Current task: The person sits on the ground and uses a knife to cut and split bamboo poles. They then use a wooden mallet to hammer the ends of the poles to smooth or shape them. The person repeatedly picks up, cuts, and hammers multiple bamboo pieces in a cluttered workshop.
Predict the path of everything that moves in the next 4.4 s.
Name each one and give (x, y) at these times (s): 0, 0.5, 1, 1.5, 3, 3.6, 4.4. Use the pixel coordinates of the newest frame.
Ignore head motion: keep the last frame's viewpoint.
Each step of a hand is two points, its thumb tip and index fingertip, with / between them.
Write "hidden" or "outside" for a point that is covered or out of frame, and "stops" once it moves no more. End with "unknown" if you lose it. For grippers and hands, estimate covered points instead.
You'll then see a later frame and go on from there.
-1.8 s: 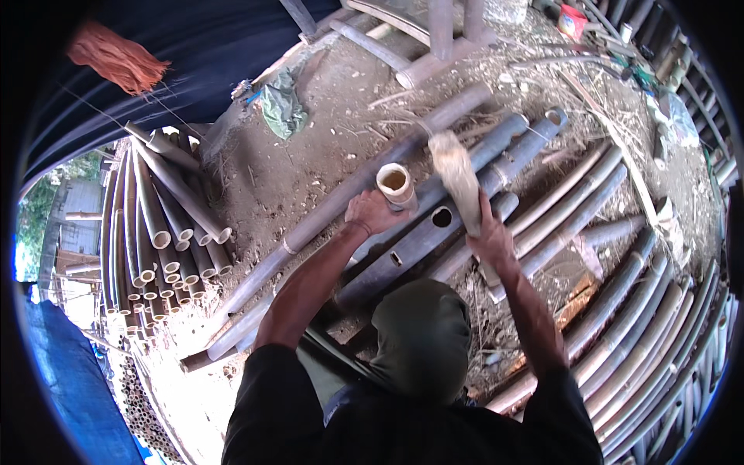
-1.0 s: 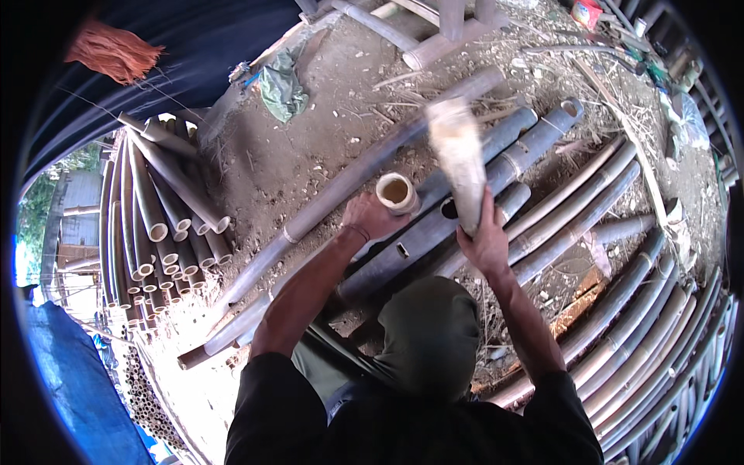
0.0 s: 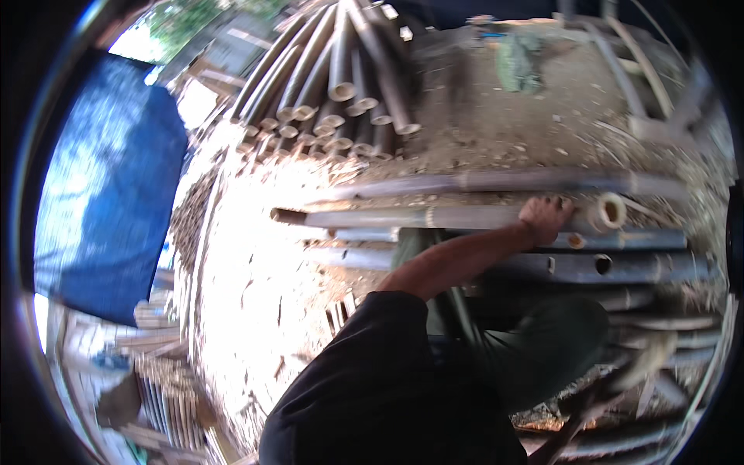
long bamboo pole with T-shaped end: (436, 217) (467, 218) (466, 234) (487, 224) (579, 239) (618, 242) (692, 285)
short brown bamboo crosspiece with hole: (600, 214) (607, 223) (601, 268) (617, 229) (624, 209) stops
pale wooden club mallet: (639, 365) (619, 418) (631, 397) stops
left hand: (559, 230)/(567, 204) (548, 244)/(565, 222) (557, 284)/(581, 248) (587, 259)/(600, 222) (636, 252)/(639, 228) (646, 265)/(652, 241) (707, 320)/(711, 298)
right hand: (604, 362)/(628, 366) (590, 404)/(611, 415) (570, 318)/(607, 293) (593, 288)/(625, 254) (611, 460)/(623, 461) unknown

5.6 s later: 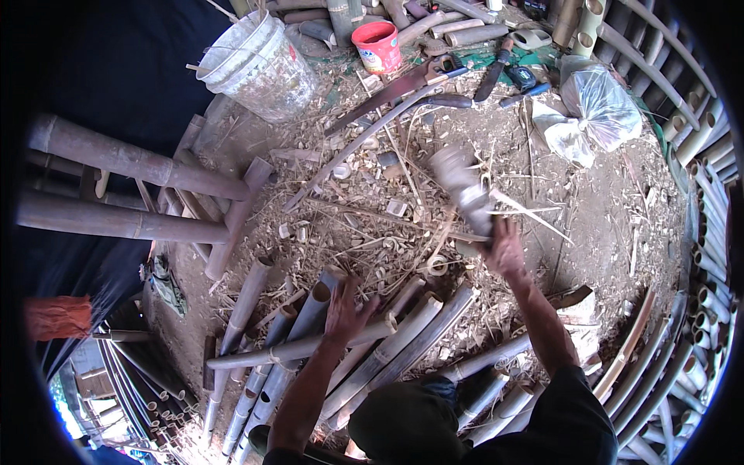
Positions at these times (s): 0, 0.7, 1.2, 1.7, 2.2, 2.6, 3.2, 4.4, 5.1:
long bamboo pole with T-shaped end: (302, 348) (302, 348) (302, 348) (302, 348) (302, 348) (302, 348) (302, 348) (328, 320) (326, 322)
machete with wooden handle: (493, 71) (493, 71) (507, 77) (514, 140) (554, 282) (475, 216) (433, 217) (470, 298) (441, 305)
grey wooden chopping block: (465, 192) (436, 313) stops
thin tan bamboo pole: (378, 325) (378, 325) (378, 325) (378, 325) (378, 325) (378, 325) (358, 371) (332, 391) (332, 391)
thick pale bamboo pole: (384, 355) (384, 355) (384, 355) (384, 355) (384, 355) (384, 355) (375, 373) (354, 397) (354, 397)
dark split bamboo length: (421, 339) (421, 339) (421, 339) (421, 339) (421, 339) (421, 339) (410, 368) (372, 407) (372, 407)
left hand: (381, 302)/(361, 278) (459, 214)/(428, 169) (464, 213)/(434, 168) (451, 164)/(428, 153) (560, 283)/(551, 270) (379, 349)/(362, 315) (399, 386)/(369, 344) (371, 319)/(374, 303) (374, 318)/(376, 307)
right hand: (476, 242)/(495, 218) (466, 248)/(474, 223) (495, 103)/(501, 106) (517, 213)/(517, 207) (545, 248)/(510, 244) (469, 253)/(481, 244) (452, 260)/(465, 233) (493, 328)/(497, 311) (471, 318)/(478, 314)

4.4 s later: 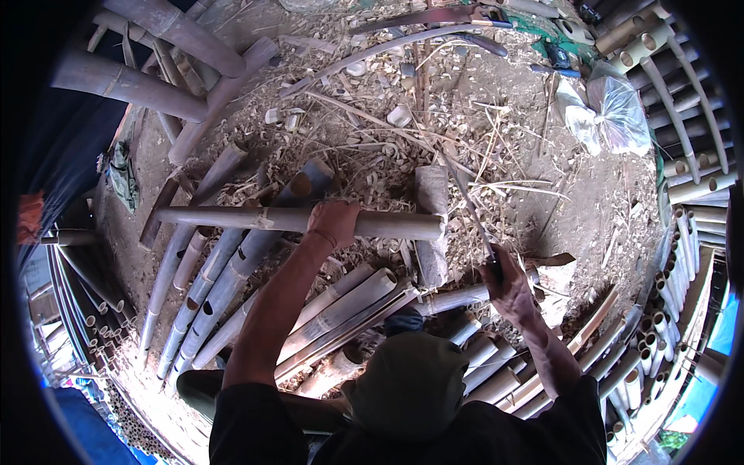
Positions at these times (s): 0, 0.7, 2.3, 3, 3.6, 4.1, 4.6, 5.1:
long bamboo pole with T-shaped end: (300, 220) (297, 221) (301, 221) (302, 229) (304, 237) (308, 239) (302, 245) (301, 247)
machete with wooden handle: (474, 221) (440, 222) (448, 217) (445, 219) (450, 221) (459, 228) (450, 222) (444, 178)
left hand: (346, 228)/(352, 211) (350, 228)/(354, 216) (359, 212)/(361, 203) (352, 234)/(363, 211) (361, 226)/(368, 210) (363, 239)/(369, 213) (355, 252)/(356, 229) (359, 253)/(358, 231)
right hand: (485, 262)/(492, 245) (464, 246)/(471, 243) (465, 243)/(473, 237) (465, 257)/(471, 252) (470, 246)/(477, 243) (471, 256)/(479, 252) (468, 258)/(476, 254) (464, 249)/(472, 238)

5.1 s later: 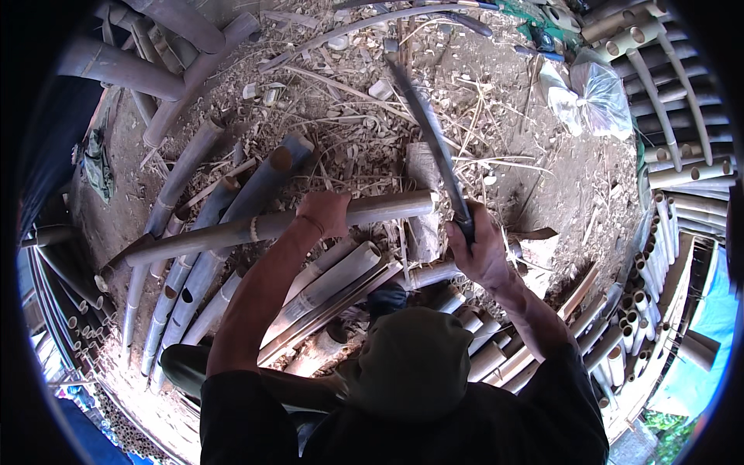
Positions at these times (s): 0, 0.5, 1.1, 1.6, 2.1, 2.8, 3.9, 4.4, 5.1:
long bamboo pole with T-shaped end: (282, 224) (291, 229) (294, 231) (288, 190) (286, 197) (287, 197) (282, 213) (283, 217) (281, 225)
machete with wooden handle: (436, 151) (471, 222) (443, 194) (447, 204) (435, 167) (447, 202) (442, 201) (440, 203) (461, 153)
left hand: (341, 230)/(340, 207) (350, 229)/(349, 207) (348, 233)/(349, 203) (340, 213)/(346, 188) (340, 217)/(345, 193) (341, 209)/(348, 188) (332, 223)/(340, 192) (336, 223)/(341, 204) (341, 222)/(342, 203)
right hand: (454, 224)/(461, 213) (457, 229)/(466, 223) (457, 233)/(465, 229) (459, 240)/(470, 235) (457, 231)/(463, 225) (457, 231)/(468, 229) (457, 242)/(468, 239) (465, 239)/(469, 234) (457, 229)/(468, 220)

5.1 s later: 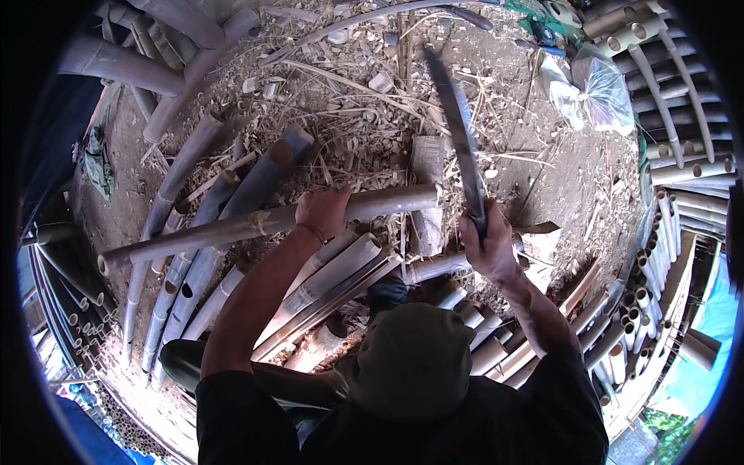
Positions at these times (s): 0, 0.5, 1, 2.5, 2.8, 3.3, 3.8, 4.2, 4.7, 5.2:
long bamboo pole with T-shaped end: (281, 219) (285, 222) (294, 235) (291, 237) (282, 224) (254, 253) (199, 292) (221, 323) (207, 379) (201, 379)
short brown bamboo crosspiece with hole: (170, 227) (170, 227) (170, 227) (170, 227) (170, 227) (170, 227) (170, 227) (170, 227) (170, 227) (119, 275)
machete with wooden handle: (462, 145) (472, 220) (447, 193) (461, 198) (448, 192) (429, 182) stops
left hand: (341, 215)/(342, 196) (343, 214)/(344, 198) (347, 232)/(354, 201) (332, 235)/(332, 200) (326, 227)/(323, 184) (275, 245)/(269, 227) (231, 293)/(215, 270) (228, 341)/(215, 315) (207, 403)/(196, 395) (211, 407)/(199, 401)
right hand: (458, 221)/(469, 212) (461, 228)/(468, 218) (463, 236)/(472, 229) (462, 241)/(475, 234) (456, 236)/(480, 215) (411, 228)/(397, 194) (379, 241)/(354, 208) (326, 243)/(294, 212) (195, 216)/(178, 202) (171, 230)/(167, 213)

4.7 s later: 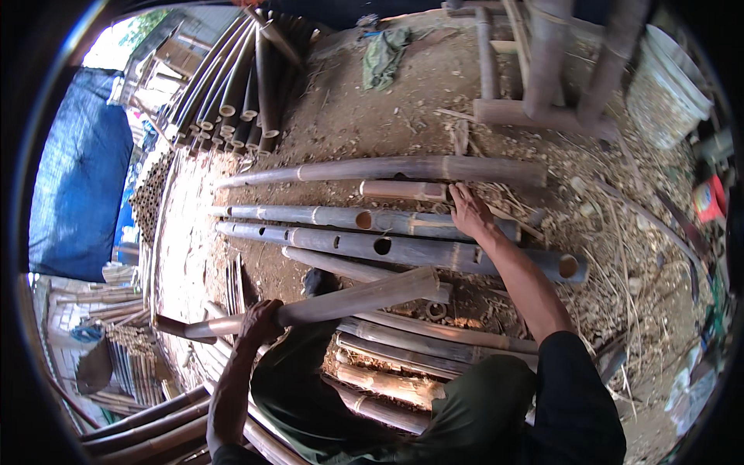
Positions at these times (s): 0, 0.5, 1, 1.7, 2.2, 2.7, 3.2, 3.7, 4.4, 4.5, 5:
long bamboo pole with T-shaped end: (308, 312) (299, 303) (311, 299) (328, 307) (373, 292) (380, 302) (379, 306) (387, 308) (435, 310) (432, 310) (449, 314)
short brown bamboo crosspiece with hole: (403, 189) (416, 189) (508, 267) (506, 306) (531, 265) (517, 250) (520, 252) (539, 258) (554, 285) (520, 288) (513, 292)
left hand: (283, 324)/(281, 309) (277, 327)/(273, 312) (310, 310)/(304, 292) (317, 332)/(313, 308) (338, 328)/(337, 302) (337, 336)/(347, 308) (341, 333)/(349, 308) (352, 332)/(357, 308) (399, 330)/(405, 303) (397, 327)/(403, 304) (460, 334)/(470, 299)
right hand: (456, 208)/(454, 182) (435, 197)/(443, 180) (539, 254)/(553, 241) (515, 336)/(525, 299) (510, 295)/(542, 242) (503, 290)/(538, 235) (510, 302)/(543, 248) (522, 304)/(560, 252) (541, 330)/(575, 294) (556, 351)/(588, 323) outside

